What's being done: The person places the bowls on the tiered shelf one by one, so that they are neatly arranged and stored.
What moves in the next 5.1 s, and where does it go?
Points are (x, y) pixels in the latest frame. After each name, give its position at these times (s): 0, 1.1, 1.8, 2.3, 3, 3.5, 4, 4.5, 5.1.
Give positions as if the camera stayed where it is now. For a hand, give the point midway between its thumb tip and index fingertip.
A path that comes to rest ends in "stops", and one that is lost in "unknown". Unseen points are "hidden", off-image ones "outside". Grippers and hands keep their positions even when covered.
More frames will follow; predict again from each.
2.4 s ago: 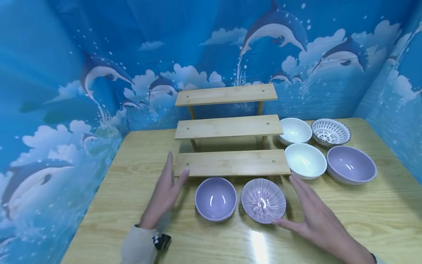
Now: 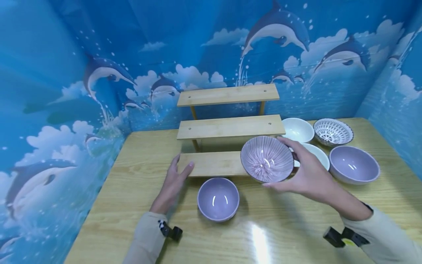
purple striped bowl: (267, 159) (230, 91) (212, 87) stops
right hand: (270, 160) (233, 90) (215, 85) (213, 82) (224, 91) (247, 129) (258, 179) (243, 200) (226, 200)

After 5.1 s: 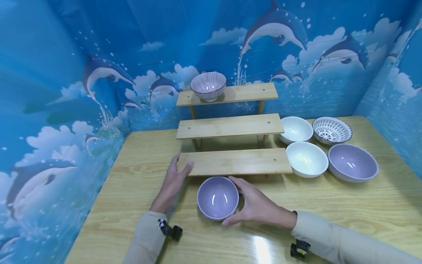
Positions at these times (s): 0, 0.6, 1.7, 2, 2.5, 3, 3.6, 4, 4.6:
plain purple bowl: (218, 198) (218, 198) (237, 189) (254, 159) (267, 119) (264, 93) (254, 86) (249, 83) (248, 82)
right hand: (226, 199) (220, 201) (241, 190) (257, 162) (272, 118) (266, 91) (255, 83) (251, 79) (250, 77)

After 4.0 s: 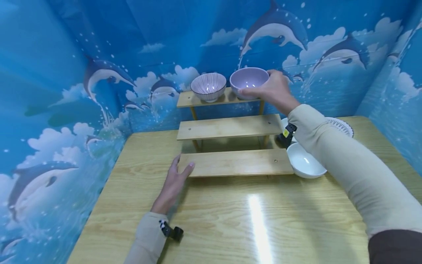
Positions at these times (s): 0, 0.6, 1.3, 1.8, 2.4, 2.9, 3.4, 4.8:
plain purple bowl: (357, 163) (357, 163) (357, 163) (357, 163) (357, 163) (357, 163) (357, 163) (358, 151)
right hand: (252, 80) (250, 78) (267, 78) (305, 104) (349, 138) (365, 152) (360, 163) (361, 150)

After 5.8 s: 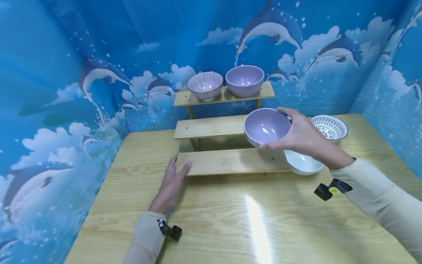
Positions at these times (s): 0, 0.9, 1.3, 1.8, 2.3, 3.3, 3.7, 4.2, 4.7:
plain purple bowl: (268, 128) (228, 120) (216, 119) (210, 119) stops
right hand: (269, 125) (231, 118) (218, 116) (213, 114) (223, 117) (301, 139) (311, 153) (308, 157) (306, 156)

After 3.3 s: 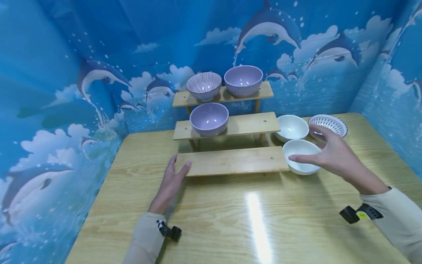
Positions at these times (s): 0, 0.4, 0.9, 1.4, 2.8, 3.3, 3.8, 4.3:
plain white bowl: (303, 157) (303, 157) (303, 157) (303, 156) (315, 133) (296, 124) (276, 121) (260, 118)
right hand: (300, 139) (310, 152) (307, 157) (305, 156) (316, 132) (298, 121) (277, 117) (261, 114)

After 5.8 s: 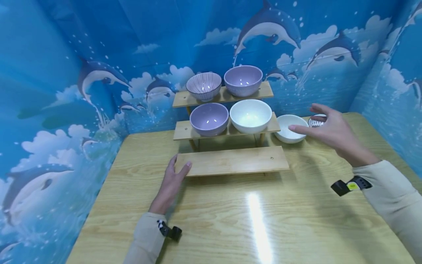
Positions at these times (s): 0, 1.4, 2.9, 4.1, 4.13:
black and white patterned bowl: (318, 122) (327, 127) (338, 127) (286, 155) (283, 155)
right hand: (302, 113) (331, 128) (336, 125) (286, 153) (284, 153)

